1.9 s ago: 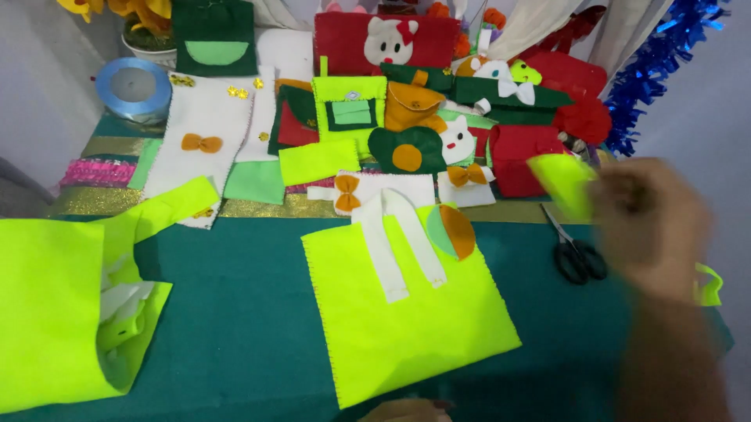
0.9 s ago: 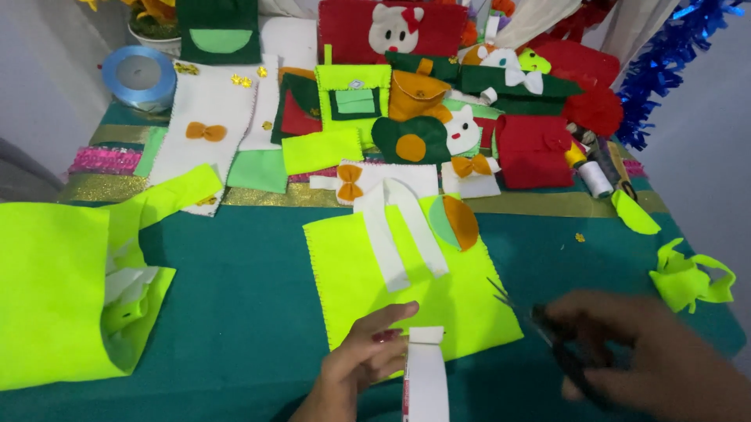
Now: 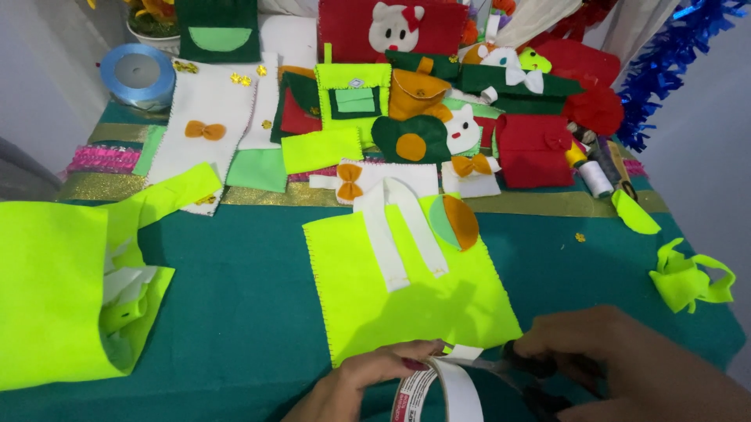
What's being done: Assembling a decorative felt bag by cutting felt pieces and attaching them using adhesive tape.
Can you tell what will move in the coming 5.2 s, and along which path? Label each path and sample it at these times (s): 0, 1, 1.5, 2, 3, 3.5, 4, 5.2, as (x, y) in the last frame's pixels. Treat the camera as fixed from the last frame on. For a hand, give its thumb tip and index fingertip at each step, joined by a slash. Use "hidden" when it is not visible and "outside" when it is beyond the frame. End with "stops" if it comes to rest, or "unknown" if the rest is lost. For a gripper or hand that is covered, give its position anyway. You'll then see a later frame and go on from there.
black-handled scissors: (526, 375) (525, 378) (526, 378) (523, 379) (572, 257) (586, 255) stops
roll of white double-sided tape: (437, 395) (434, 398) (436, 400) (438, 401) (232, 326) stops
orange and mint felt circle: (454, 223) (454, 223) (454, 223) (454, 223) (454, 223) (458, 223) (433, 316) (432, 308)
small piece of double-sided tape: hidden hidden hidden (462, 362) (391, 291) (397, 293) (436, 321) hidden
left hand: outside/(417, 369) outside/(429, 378) outside/(463, 364) (433, 421)/(460, 367) (385, 347)/(395, 287) (425, 403)/(395, 289) (409, 378)/(427, 310) (432, 323)/(419, 307)
right hand: (528, 403)/(503, 364) (537, 403)/(512, 373) (526, 397)/(518, 382) (525, 398)/(512, 375) (534, 262)/(532, 240) (486, 248)/(480, 229) (494, 336)/(483, 325) (473, 333)/(469, 330)

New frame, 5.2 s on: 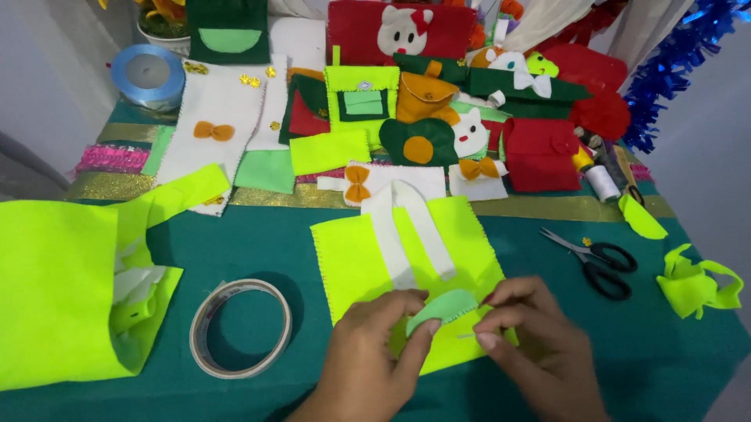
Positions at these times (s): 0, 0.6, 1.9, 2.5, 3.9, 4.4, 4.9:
orange and mint felt circle: (441, 311) (498, 255) (442, 286) (443, 288) (435, 296) (429, 287) (432, 277)
left hand: (440, 325)/(426, 309) (429, 288)/(412, 263) (435, 297)/(434, 270) (440, 302)/(443, 273) (439, 303)/(409, 253) (430, 299)/(398, 252) (434, 309)/(403, 251)
right hand: (480, 336)/(476, 333) (484, 320)/(525, 273) (461, 307)/(462, 303) (456, 305)/(458, 298) (484, 277)/(476, 277) (478, 303)/(488, 290) (435, 304)/(440, 291)

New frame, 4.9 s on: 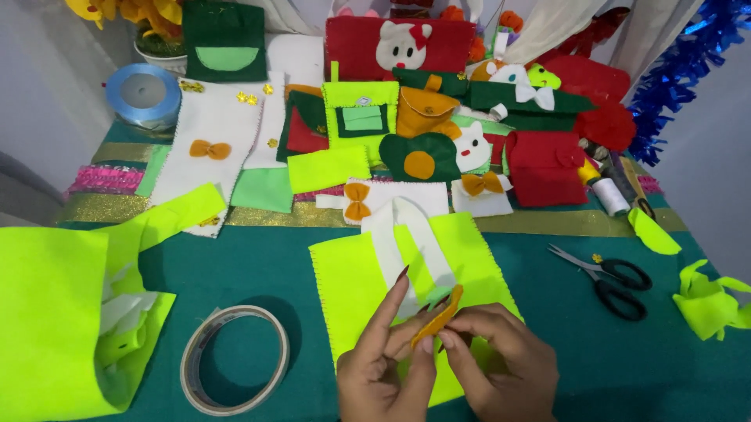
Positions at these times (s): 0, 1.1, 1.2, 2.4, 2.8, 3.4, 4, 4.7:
orange and mint felt circle: (438, 314) (439, 313) (439, 313) (450, 318) (455, 319) (448, 317) (453, 316) (447, 309)
left hand: (440, 340)/(405, 277) (448, 343)/(399, 296) (448, 344)/(404, 302) (458, 345)/(420, 289) (462, 349)/(429, 294) (451, 334)/(397, 267) (465, 346)/(411, 282) (455, 334)/(389, 273)
right hand: (441, 332)/(446, 319) (445, 336)/(441, 325) (446, 335)/(442, 328) (455, 344)/(457, 347) (456, 346)/(452, 345) (454, 332)/(452, 342) (452, 339)/(449, 344) (453, 331)/(448, 342)

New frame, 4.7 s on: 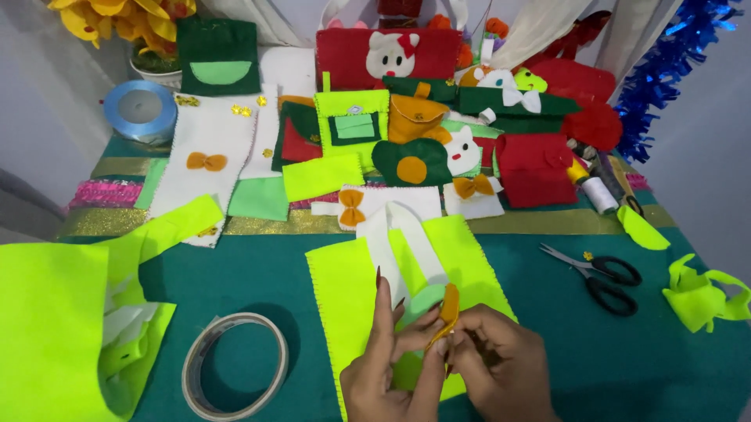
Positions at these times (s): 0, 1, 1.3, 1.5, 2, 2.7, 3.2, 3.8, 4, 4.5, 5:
orange and mint felt circle: (439, 311) (443, 322) (442, 319) (436, 317) (433, 311) (428, 307) (426, 307) (426, 310) (431, 317) (421, 314) (423, 320)
small piece of double-sided tape: hidden (450, 332) (449, 325) (440, 321) (434, 312) (429, 308) (426, 307) (426, 310) (429, 319) (422, 314) (429, 310)
white tape backing scrap: hidden (454, 333) (460, 324) (483, 311) (571, 299) hidden hidden (638, 268) stops
left hand: (446, 335)/(380, 277) (435, 331)/(371, 270) (428, 328)/(362, 272) (416, 321)/(358, 267) (404, 317)/(349, 267) (408, 313)/(377, 277) (405, 311)/(377, 276) (399, 312)/(389, 292) (403, 319)/(403, 306) (398, 318)/(378, 308) (420, 337)/(383, 323)
right hand: (447, 331)/(442, 343) (455, 334)/(459, 344) (469, 330)/(471, 339) (499, 318)/(494, 318) (578, 288)/(600, 281) (467, 356)/(429, 325) (450, 357)/(430, 328) (526, 312)/(532, 284) (560, 322)/(542, 307) (651, 272)/(669, 237) (425, 359)/(442, 315)

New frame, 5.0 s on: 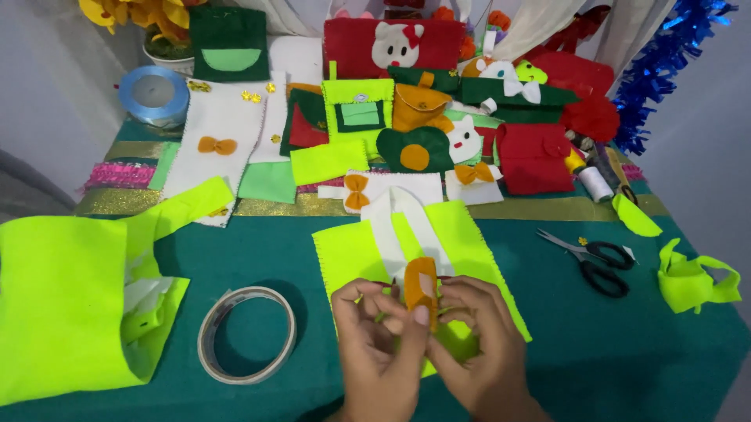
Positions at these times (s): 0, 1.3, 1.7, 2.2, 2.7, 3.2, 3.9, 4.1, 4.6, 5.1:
orange and mint felt circle: (421, 294) (464, 246) (354, 236) (350, 241) (350, 239) (351, 238) (355, 234) (356, 237) (350, 243) (349, 245)
left hand: (419, 309)/(384, 296) (318, 286)/(279, 236) (311, 234)/(302, 205) (324, 227)/(323, 197) (333, 235)/(326, 192) (333, 238)/(331, 199) (338, 242)/(341, 191) (340, 246)/(345, 194) (340, 247)/(338, 242) (332, 254)/(325, 231)
right hand: (423, 331)/(440, 290) (488, 248)/(488, 234) (377, 232)/(375, 216) (373, 240)/(373, 225) (376, 238)/(375, 224) (365, 262)/(360, 223) (383, 236)/(370, 229) (388, 230)/(372, 225) (369, 237)/(362, 219) (372, 240)/(362, 228)

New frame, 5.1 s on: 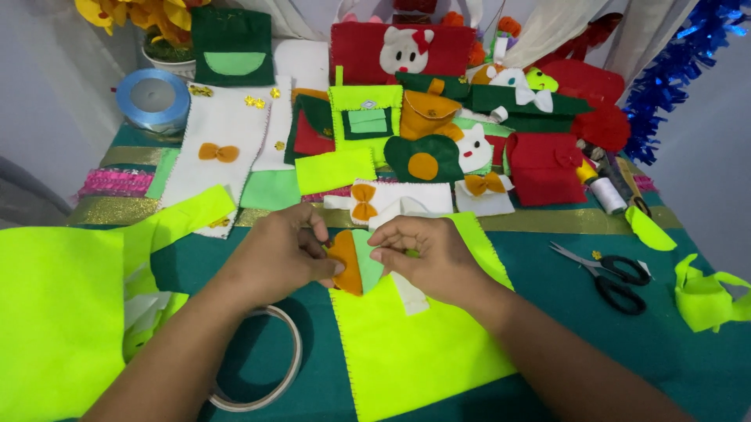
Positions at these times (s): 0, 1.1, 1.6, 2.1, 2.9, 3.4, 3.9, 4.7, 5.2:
roll of white double-sided tape: (252, 358) (252, 358) (252, 358) (252, 358) (411, 370) (426, 376) (434, 411) outside outside
left hand: (337, 271)/(330, 246) (354, 269)/(354, 228) (359, 275)/(355, 226) (320, 392)/(275, 249) (406, 402)/(377, 285) outside/(398, 290) outside/(451, 335) outside outside/(483, 396)
right hand: (379, 256)/(369, 243) (378, 261)/(367, 248) (377, 262)/(367, 250) (427, 202)/(415, 190) outside/(434, 341) outside/(448, 389) outside (558, 372)/(516, 399) (613, 306)/(615, 272)

